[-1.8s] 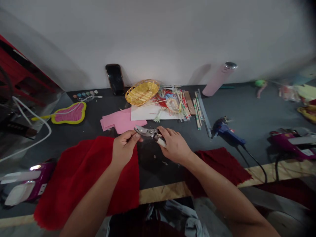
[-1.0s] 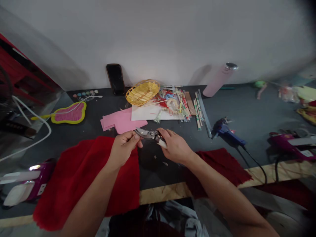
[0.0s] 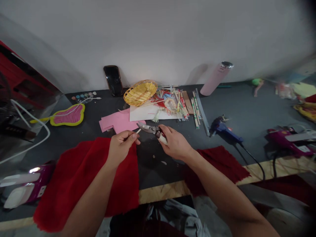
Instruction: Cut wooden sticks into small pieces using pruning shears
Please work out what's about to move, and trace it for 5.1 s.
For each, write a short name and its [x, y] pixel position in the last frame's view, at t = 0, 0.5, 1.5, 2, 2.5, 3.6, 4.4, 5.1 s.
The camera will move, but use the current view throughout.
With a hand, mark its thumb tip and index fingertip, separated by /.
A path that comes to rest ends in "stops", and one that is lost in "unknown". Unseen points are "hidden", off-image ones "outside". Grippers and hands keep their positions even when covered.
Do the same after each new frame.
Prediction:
pruning shears with red and white handles: [155, 131] [155, 131] [155, 132] [154, 132] [170, 116] [173, 118] stops
right hand: [161, 140]/[159, 127] [160, 139]/[158, 123] [159, 139]/[157, 123] [160, 140]/[157, 129] [173, 126]/[177, 113] [164, 104]/[164, 105] [168, 102]/[164, 101] [165, 101]/[165, 101]

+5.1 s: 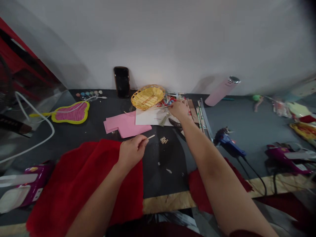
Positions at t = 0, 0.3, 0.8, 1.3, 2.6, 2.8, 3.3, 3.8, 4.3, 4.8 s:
pruning shears with red and white handles: [176, 124] [176, 124] [176, 124] [176, 124] [184, 113] [184, 116] [160, 132] [158, 135] stops
short wooden stick: [151, 137] [150, 137] [150, 137] [149, 136] [148, 135] [146, 134] [145, 132] [146, 136] stops
left hand: [146, 140]/[146, 141] [145, 140]/[146, 141] [146, 141]/[146, 140] [146, 140]/[146, 140] [145, 140]/[145, 139] [144, 138]/[145, 137] [144, 137]/[144, 133] [147, 138]/[148, 137] stops
right hand: [172, 107]/[172, 107] [171, 106]/[171, 107] [167, 139]/[167, 139] [171, 138]/[164, 137] [187, 135]/[183, 128] [186, 144]/[177, 130] [172, 150]/[163, 137] stops

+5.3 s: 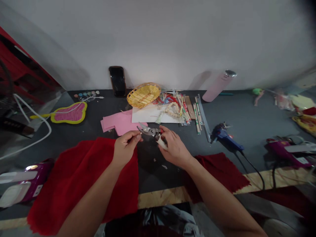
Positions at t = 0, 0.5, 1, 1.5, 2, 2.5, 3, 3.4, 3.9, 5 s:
left hand: [140, 135]/[141, 134] [139, 136]/[141, 137] [140, 137]/[143, 140] [140, 136]/[142, 134] [140, 136]/[141, 139] [138, 136]/[140, 138] [138, 136]/[139, 138] [137, 136]/[139, 138] [138, 136]/[139, 137] [140, 137]/[142, 144]
right hand: [161, 146]/[158, 134] [162, 147]/[157, 129] [163, 146]/[157, 128] [163, 145]/[158, 129] [164, 142]/[161, 125] stops

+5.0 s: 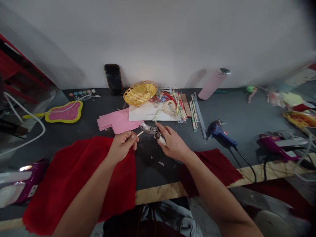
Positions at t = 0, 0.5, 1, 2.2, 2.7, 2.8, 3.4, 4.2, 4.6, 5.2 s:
left hand: [136, 134]/[138, 141] [135, 133]/[136, 134] [135, 134]/[137, 138] [137, 135]/[138, 134] [137, 136]/[140, 139] [136, 135]/[139, 135] [139, 138]/[141, 141] [138, 136]/[140, 140] [137, 138]/[140, 142] [137, 140]/[140, 145]

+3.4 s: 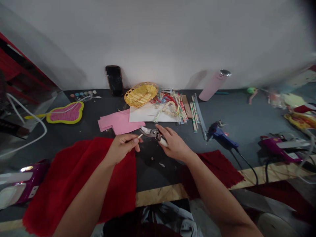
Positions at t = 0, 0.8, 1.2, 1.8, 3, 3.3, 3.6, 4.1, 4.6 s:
pruning shears with red and white handles: [155, 134] [155, 133] [154, 135] [156, 136] [154, 134] [153, 135] [153, 135] [151, 138] [174, 118]
short wooden stick: [140, 136] [139, 134] [139, 138] [140, 140] [139, 135] [139, 138] [138, 135] [134, 136] [134, 129]
left hand: [140, 139]/[142, 142] [139, 137]/[141, 142] [139, 139]/[141, 143] [138, 141]/[141, 147] [138, 136]/[141, 139] [140, 139]/[140, 144] [138, 136]/[140, 141] [136, 136]/[138, 139] [134, 132]/[135, 133]
right hand: [162, 143]/[156, 125] [161, 142]/[157, 124] [161, 144]/[156, 126] [164, 143]/[156, 126] [159, 143]/[157, 125] [159, 144]/[155, 126] [159, 144]/[155, 128] [158, 146]/[153, 130] [173, 128]/[180, 116]

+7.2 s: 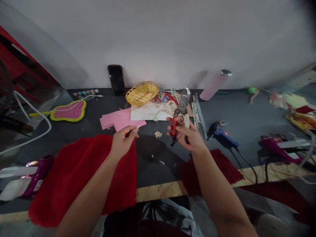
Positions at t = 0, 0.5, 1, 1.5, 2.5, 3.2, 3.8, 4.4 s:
pruning shears with red and white handles: [181, 109] [149, 129] [149, 129] [149, 130] [151, 133] stops
short wooden stick: [138, 127] [133, 127] [134, 129] [135, 131] [135, 133] [138, 131] [137, 132] [138, 133]
left hand: [137, 130]/[139, 130] [136, 130]/[137, 128] [138, 132]/[140, 130] [138, 132]/[139, 134] [138, 134]/[140, 142] [137, 132]/[137, 134] [137, 133]/[137, 137] [137, 134]/[137, 138]
right hand: [175, 127]/[173, 120] [159, 141]/[152, 131] [156, 141]/[152, 131] [156, 140]/[156, 125] [159, 142]/[155, 123] [159, 139]/[158, 122] [160, 141]/[156, 125] [159, 140]/[156, 123]

